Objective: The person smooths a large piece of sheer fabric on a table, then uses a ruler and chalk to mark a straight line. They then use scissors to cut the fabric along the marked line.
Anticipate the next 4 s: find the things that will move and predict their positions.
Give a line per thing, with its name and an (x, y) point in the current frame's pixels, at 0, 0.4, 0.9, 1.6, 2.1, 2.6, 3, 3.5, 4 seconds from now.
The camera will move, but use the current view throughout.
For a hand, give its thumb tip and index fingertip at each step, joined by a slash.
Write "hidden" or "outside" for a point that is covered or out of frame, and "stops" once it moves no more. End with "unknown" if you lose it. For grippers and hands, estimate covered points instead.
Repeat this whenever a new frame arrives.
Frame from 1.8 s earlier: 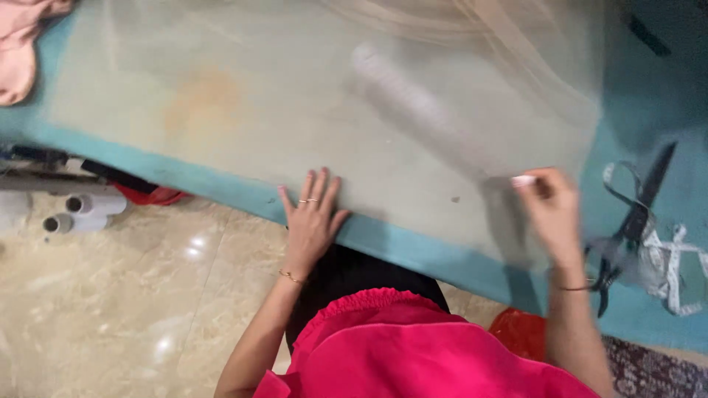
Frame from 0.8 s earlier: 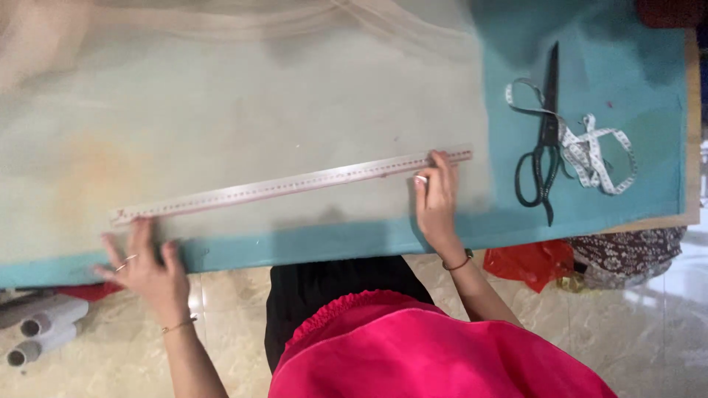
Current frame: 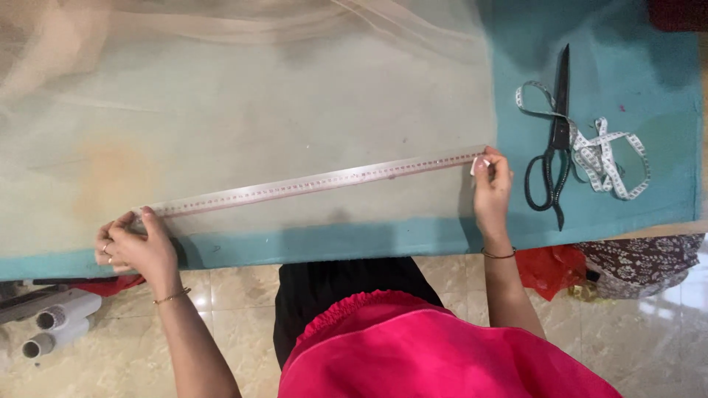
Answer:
clear ruler with red markings: (315, 184) (319, 182) (319, 174) (327, 179) (330, 182) (359, 181) (359, 181) (356, 183) (372, 175)
white tailor's chalk: (476, 166) (500, 157) (517, 147) (500, 163) (498, 167) (415, 195) (324, 217) (312, 200) (327, 198)
left hand: (149, 213)/(133, 219) (147, 208)/(137, 221) (135, 210)/(118, 210) (166, 209)/(152, 205) (173, 212)/(156, 204) (191, 215)/(179, 206) (192, 220)/(181, 208) (225, 223)/(221, 206) (236, 220)/(231, 203)
right hand: (479, 162)/(480, 159) (508, 149)/(501, 150) (527, 142)/(519, 143) (500, 158)/(501, 160) (501, 161)/(504, 163) (426, 193)/(423, 191) (330, 216)/(330, 216) (317, 201)/(318, 197) (330, 197)/(331, 195)

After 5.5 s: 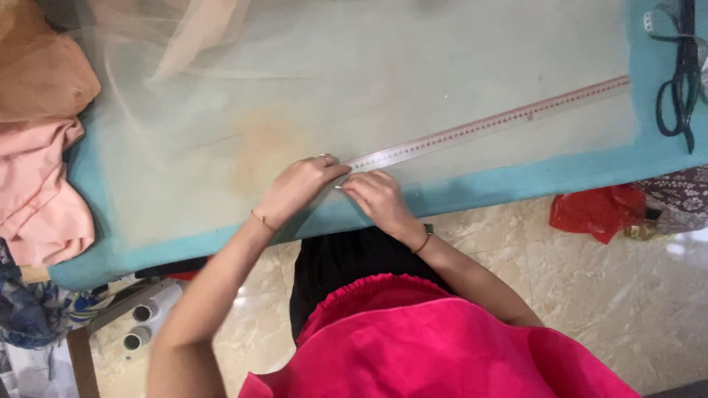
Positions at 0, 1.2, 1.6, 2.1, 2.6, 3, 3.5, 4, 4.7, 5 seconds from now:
clear ruler with red markings: (460, 133) (460, 133) (460, 133) (460, 133) (460, 133) (460, 133) (460, 133) (453, 139) (472, 125) (374, 141)
white tailor's chalk: (340, 187) hidden (490, 147) (516, 146) (543, 145) (631, 113) (614, 108) (616, 99) (679, 80) (584, 86)
left hand: (328, 176)/(344, 164) (470, 134)/(488, 128) (461, 139)/(483, 136) (476, 140)/(502, 136) (534, 128)/(553, 121) (524, 129)/(555, 123) (432, 151)/(431, 136) (299, 197)/(264, 193) (272, 174)/(257, 181) (194, 194)/(178, 197)
right hand: (348, 190)/(347, 183) (453, 173)/(448, 162) (498, 159)/(493, 151) (478, 170)/(474, 162) (554, 156)/(550, 147) (637, 125)/(635, 119) (618, 110)/(621, 109) (622, 101)/(621, 101) (688, 80)/(688, 82) (591, 89)/(591, 90)

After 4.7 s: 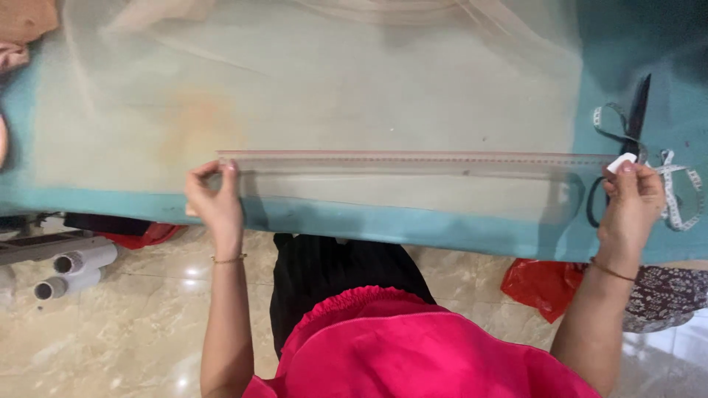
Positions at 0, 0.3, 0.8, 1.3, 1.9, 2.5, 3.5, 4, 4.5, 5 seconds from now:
clear ruler with red markings: (415, 160) (305, 153) (137, 153) (117, 150) (115, 150) (35, 144) (163, 153) (170, 155) (180, 168) (188, 176)
white tailor's chalk: (621, 164) (538, 150) (385, 138) (374, 141) (374, 141) (298, 159) (283, 165) (284, 166) (287, 173) (293, 175)
left hand: (228, 164)/(212, 167) (146, 165)/(130, 165) (21, 170)/(1, 175) (9, 166)/(3, 170) (10, 167)/outside outside (4, 164)/outside (16, 167)/outside (36, 170)/(2, 169) (34, 173)/(14, 175)
right hand: (628, 165)/(627, 168) (542, 154)/(543, 155) (389, 140)/(391, 141) (378, 141)/(381, 143) (377, 141)/(380, 143) (304, 157)/(309, 151) (284, 164)/(291, 163) (284, 166)/(291, 164) (289, 173)/(295, 172) (295, 174)/(300, 173)

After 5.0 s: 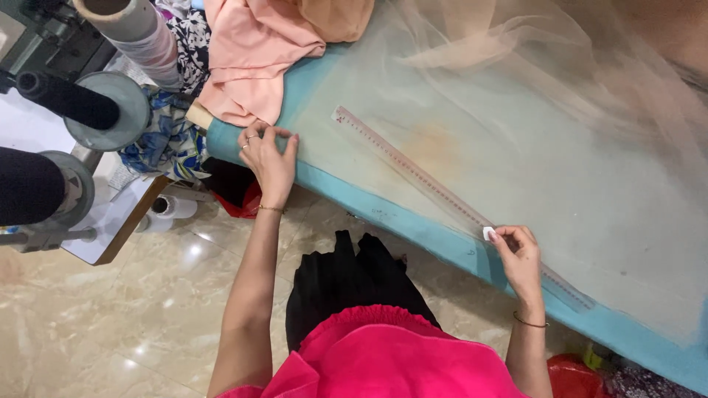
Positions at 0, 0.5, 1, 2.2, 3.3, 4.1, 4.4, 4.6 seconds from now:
clear ruler with red markings: (460, 212) (465, 211) (452, 199) (416, 184) (423, 184) (430, 182) (440, 191) (444, 193)
white tailor's chalk: (489, 233) (495, 233) (487, 217) (484, 214) (481, 217) (500, 222) (502, 230) (502, 235)
left hand: (296, 138)/(283, 134) (294, 143)/(286, 146) (309, 149)/(302, 139) (309, 167)/(302, 139) (304, 161)/(290, 130) (309, 158)/(302, 133) (317, 162)/(307, 139) (314, 165)/(305, 143)
right hand: (493, 235)/(495, 235) (500, 234)/(501, 234) (494, 219)/(494, 220) (487, 215)/(490, 216) (483, 219)/(486, 219) (505, 227)/(507, 226) (505, 232)/(508, 234) (506, 236)/(509, 238)

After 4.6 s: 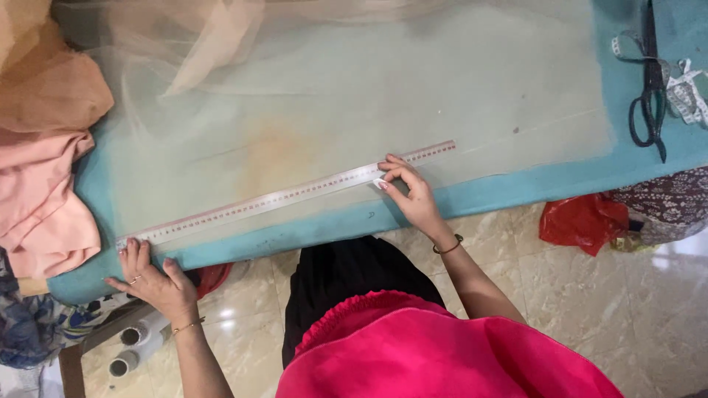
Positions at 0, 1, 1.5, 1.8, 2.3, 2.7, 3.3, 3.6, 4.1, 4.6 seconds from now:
clear ruler with red markings: (292, 195) (283, 195) (284, 192) (291, 189) (307, 181) (318, 178) (334, 178) stops
white tailor's chalk: (379, 184) (296, 229) (204, 237) (255, 214) (259, 214) (255, 213) (168, 247) (164, 243) (315, 209) hidden
left hand: (165, 258)/(145, 242) (162, 233)/(196, 217) (184, 230)/(219, 214) (177, 240)/(205, 215) (178, 232)/(205, 215) (180, 229)/(208, 212) (182, 230)/(214, 217) (186, 227)/(221, 216) (236, 212)/(245, 212) (305, 201)/(330, 189)
right hand: (383, 182)/(387, 181) (290, 236)/(290, 231) (190, 247)/(191, 242) (242, 218)/(243, 215) (246, 218)/(249, 215) (240, 218)/(244, 214) (160, 266)/(150, 255) (160, 265)/(150, 257) (312, 220)/(309, 213) (319, 222)/(312, 211)

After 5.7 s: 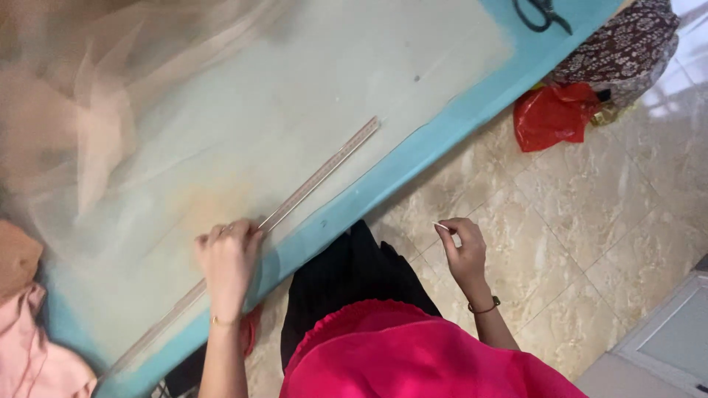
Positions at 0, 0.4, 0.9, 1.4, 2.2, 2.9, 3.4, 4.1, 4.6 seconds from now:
clear ruler with red markings: (252, 239) (303, 221) (359, 182) (558, 14) outside stops
white tailor's chalk: (441, 227) (420, 219) (428, 191) (553, 37) (513, 17) stops
large black scissors: (537, 9) (537, 9) (537, 9) (537, 9) (476, 40) (490, 41) (569, 37) (490, 78) (485, 75)
white measuring tape: hidden hidden outside outside outside (488, 58) (489, 85) stops
left hand: (261, 234)/(252, 232) (311, 218)/(313, 207) (399, 161)/(398, 149) (414, 175)/(406, 157) (412, 174)/(407, 160) (381, 223)/(376, 213) (394, 189)/(393, 178) (397, 167)/(398, 156) (400, 168)/(399, 156)
right hand: (439, 228)/(442, 225) (435, 214)/(438, 209) (447, 178)/(450, 177) (567, 27)/(565, 25) (495, 96)/(495, 66) (544, 61)/(542, 24) outside (521, 44)/(501, 84) (513, 50)/(478, 71)

